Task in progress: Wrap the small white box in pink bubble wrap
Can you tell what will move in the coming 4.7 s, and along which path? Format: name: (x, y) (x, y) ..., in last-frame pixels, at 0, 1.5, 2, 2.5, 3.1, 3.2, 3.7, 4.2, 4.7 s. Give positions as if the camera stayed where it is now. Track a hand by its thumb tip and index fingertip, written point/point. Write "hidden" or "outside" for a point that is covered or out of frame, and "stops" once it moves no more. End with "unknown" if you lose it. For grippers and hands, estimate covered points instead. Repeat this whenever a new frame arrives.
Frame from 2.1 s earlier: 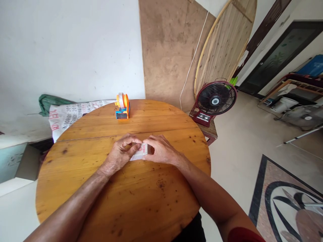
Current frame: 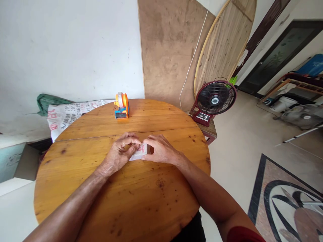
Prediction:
left hand: (139, 145)/(141, 146) (140, 146)/(143, 147) (136, 146)/(138, 148) (140, 145)/(139, 137) (140, 146)/(139, 138) (140, 146)/(139, 138) (140, 145)/(139, 138) (137, 143)/(137, 138) (131, 140)/(132, 135)
right hand: (143, 159)/(145, 150) (144, 156)/(144, 149) (143, 156)/(143, 146) (144, 156)/(142, 147) (143, 156)/(139, 144) (143, 155)/(140, 146) (142, 155)/(139, 147) (146, 156)/(142, 137) (155, 130)/(154, 132)

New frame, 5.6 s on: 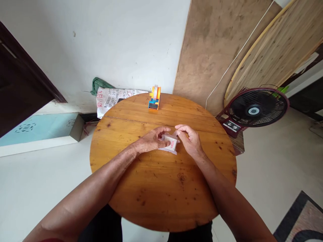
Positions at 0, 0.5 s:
small white box with red print: (170, 143) (173, 153)
right hand: (179, 131)/(178, 133) (189, 123)/(187, 124)

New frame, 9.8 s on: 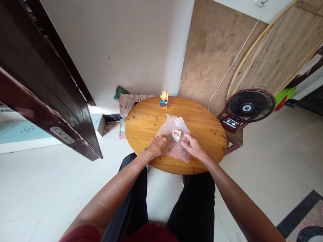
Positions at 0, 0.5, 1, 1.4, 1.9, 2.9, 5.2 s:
left hand: (170, 146)/(170, 142) (172, 150)/(169, 144) (173, 144)/(171, 138) (174, 146)/(171, 129) (176, 147)/(169, 130) (175, 147)/(170, 130) (169, 139)/(169, 127)

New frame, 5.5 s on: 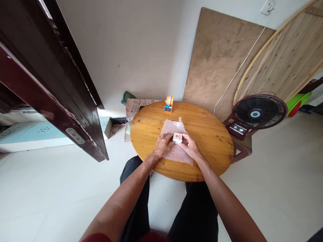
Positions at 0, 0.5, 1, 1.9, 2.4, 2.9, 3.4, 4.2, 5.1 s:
right hand: (180, 144)/(180, 135) (180, 143)/(180, 134) (181, 143)/(181, 134) (188, 134)/(189, 128) (186, 138)/(183, 130) (187, 132)/(185, 129) (187, 131)/(185, 129) (189, 131)/(185, 129) (190, 132)/(185, 129)

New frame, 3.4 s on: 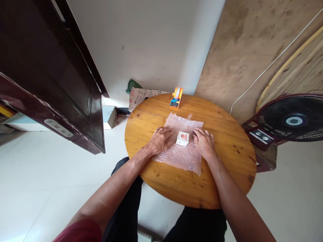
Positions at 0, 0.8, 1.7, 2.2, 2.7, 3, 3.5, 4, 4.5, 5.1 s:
left hand: (173, 142)/(174, 133) (172, 141)/(174, 133) (171, 141)/(175, 134) (170, 141)/(175, 134) (170, 140)/(174, 134) (169, 140)/(174, 134) (169, 140)/(174, 134) (168, 141)/(174, 134) (179, 136)/(181, 127) (176, 143)/(184, 134)

